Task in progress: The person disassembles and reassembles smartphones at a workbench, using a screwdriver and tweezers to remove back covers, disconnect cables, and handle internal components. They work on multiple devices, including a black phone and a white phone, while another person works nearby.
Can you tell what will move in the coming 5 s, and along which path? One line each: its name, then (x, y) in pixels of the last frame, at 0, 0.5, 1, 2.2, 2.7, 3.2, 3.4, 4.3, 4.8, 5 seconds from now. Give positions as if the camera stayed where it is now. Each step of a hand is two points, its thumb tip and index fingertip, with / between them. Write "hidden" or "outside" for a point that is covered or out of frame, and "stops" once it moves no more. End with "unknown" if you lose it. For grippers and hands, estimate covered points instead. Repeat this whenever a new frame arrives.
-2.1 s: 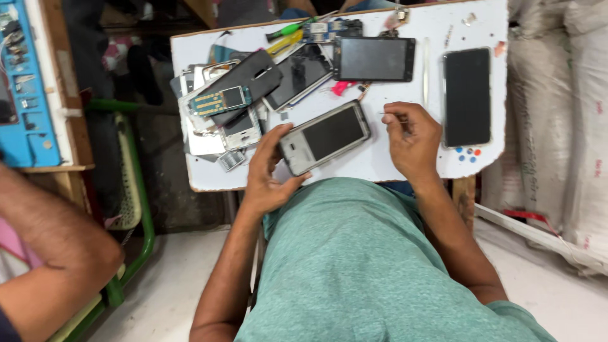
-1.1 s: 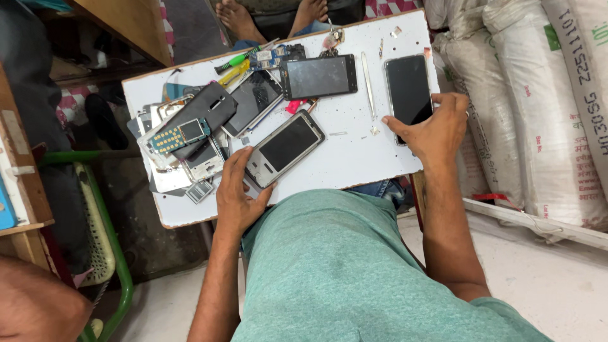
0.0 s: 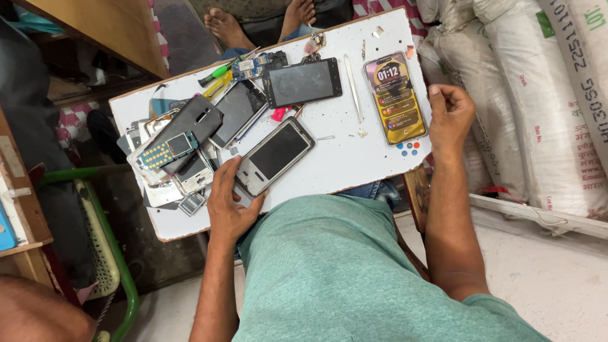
smartphone in clear case: (396, 98) (396, 98) (396, 98) (396, 98) (384, 85) (392, 176) hidden hidden hidden hidden
gray phone with exposed black battery: (275, 157) (277, 152) (274, 150) (265, 152) (264, 155) (263, 164) (257, 169) (258, 171) (269, 178) (269, 177)
left hand: (266, 193)/(238, 156) (268, 193)/(240, 154) (269, 189)/(238, 153) (261, 190)/(232, 155) (259, 192)/(229, 159) (260, 201)/(233, 164) (258, 203)/(230, 168) (261, 205)/(232, 171) (268, 210)/(243, 175) (269, 210)/(242, 175)
right hand: (433, 87)/(432, 89) (429, 84)/(429, 85) (432, 79)/(432, 82) (420, 82)/(420, 86) (372, 124)/(408, 66) (401, 208)/(384, 163) (397, 262)/(364, 215) (382, 246)/(345, 220) (367, 206)/(333, 189) (366, 199)/(333, 185)

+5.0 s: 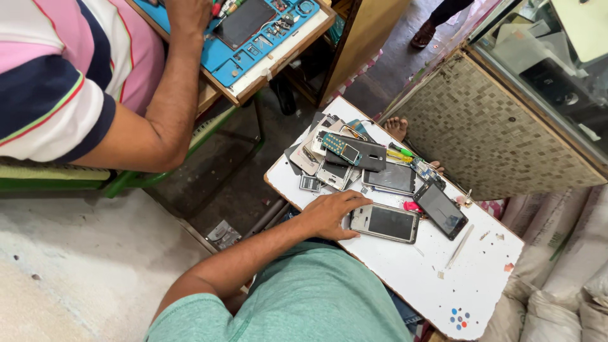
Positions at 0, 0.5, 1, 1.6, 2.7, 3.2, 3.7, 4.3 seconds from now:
smartphone in clear case: hidden hidden hidden (477, 263) (543, 276) (504, 294) (496, 286) (506, 279)
gray phone with exposed black battery: (385, 222) (386, 218) (393, 207) (399, 213) (398, 215) (396, 214) (393, 223) (394, 221)
left hand: (355, 237)/(371, 201) (358, 232)/(372, 197) (359, 226)/(374, 191) (367, 227)/(381, 192) (369, 228)/(383, 193) (367, 230)/(381, 192) (362, 235)/(377, 202) (361, 237)/(380, 200)
right hand: (450, 312)/(426, 277) (466, 306)/(438, 276) outside/(402, 325) (518, 299)/(466, 243) (566, 303)/(534, 254) (515, 292)/(511, 287) (495, 285)/(516, 285) (442, 268)/(457, 258)

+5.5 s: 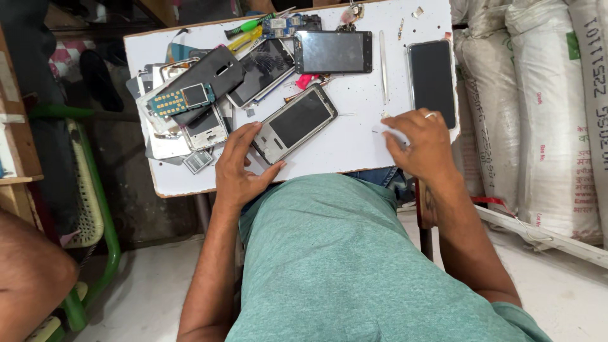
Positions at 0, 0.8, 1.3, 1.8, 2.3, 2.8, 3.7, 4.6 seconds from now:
gray phone with exposed black battery: (295, 123) (294, 126) (296, 123) (288, 123) (305, 129) (316, 136) (327, 139) (327, 139)
white phone with black screen: (260, 71) (260, 71) (260, 71) (260, 71) (260, 71) (260, 71) (283, 50) (272, 65)
black phone: (333, 51) (333, 51) (333, 51) (333, 51) (333, 51) (333, 51) (363, 59) (392, 80)
phone circuit board with metal slots: (292, 26) (292, 26) (292, 26) (292, 26) (292, 26) (292, 26) (312, 41) (321, 54)
small metal pin: (377, 131) (348, 112) (351, 113) (351, 101) stops
left hand: (283, 164)/(258, 123) (281, 165)/(250, 119) (283, 166)/(247, 118) (277, 163)/(247, 118) (292, 171)/(260, 119) (289, 179)/(270, 133) (308, 73)/(284, 9) (285, 95)/(277, 40)
right hand: (386, 137)/(385, 126) (358, 116)/(350, 110) (361, 119)/(353, 109) (365, 227)/(362, 206) (360, 214)/(357, 196) (322, 64)/(322, 43) (323, 48)/(323, 36) (322, 65)/(315, 39)

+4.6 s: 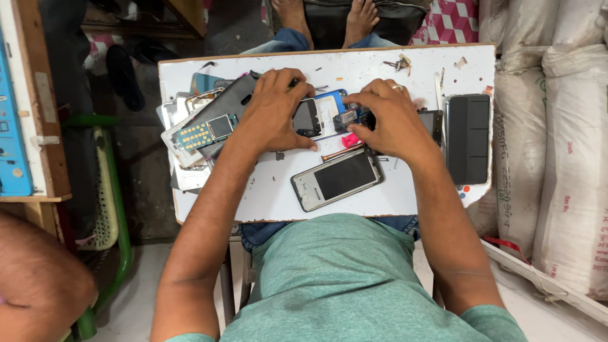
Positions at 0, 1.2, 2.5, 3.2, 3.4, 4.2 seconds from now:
white phone with black screen: (302, 118) (301, 150) (309, 140) (312, 138) stops
white phone back cover: (326, 116) (326, 116) (324, 158) (354, 165) (354, 173) (341, 179)
phone circuit board with metal slots: (353, 119) (361, 123) (373, 142) (369, 139) stops
left hand: (311, 150)/(310, 97) (319, 164)/(312, 121) (329, 145)/(316, 105) stops
right hand: (352, 128)/(348, 103) (364, 115)/(363, 100) (332, 174)/(342, 130) (366, 183)/(368, 148) (369, 192)/(363, 155) (353, 208)/(351, 164)

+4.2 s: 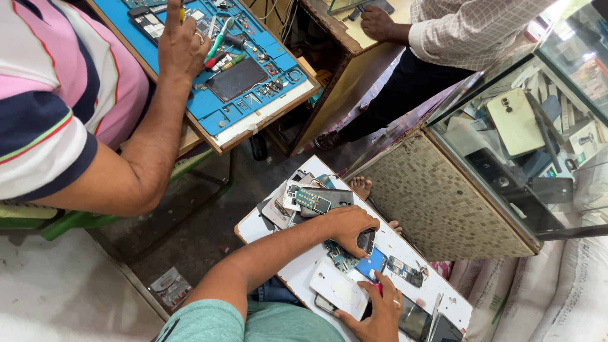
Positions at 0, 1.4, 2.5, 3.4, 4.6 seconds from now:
right hand: (337, 315)/(360, 282) (347, 314)/(367, 302) (353, 312)/(367, 308) (353, 316)/(369, 309) (348, 310)/(362, 305)

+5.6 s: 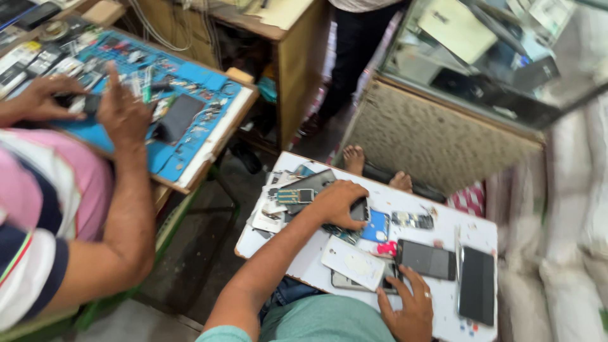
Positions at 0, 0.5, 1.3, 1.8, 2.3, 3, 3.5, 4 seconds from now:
white phone with black screen: (356, 209) (360, 210) (343, 209) (349, 216) (350, 218) (346, 217) (346, 218) (381, 236)
left hand: (362, 226)/(366, 196) (364, 227)/(376, 196) (330, 177)/(366, 180) (336, 180)/(376, 189) (336, 179)/(376, 189) (332, 179)/(364, 185) (334, 181)/(360, 187) (378, 220)/(374, 201)
right hand: (381, 292)/(390, 281) (377, 282)/(387, 271) (380, 277)/(389, 268) (379, 279)/(389, 269) (379, 281)/(389, 271) (376, 281)/(387, 272) (379, 283)/(394, 266) (391, 269)/(390, 256)

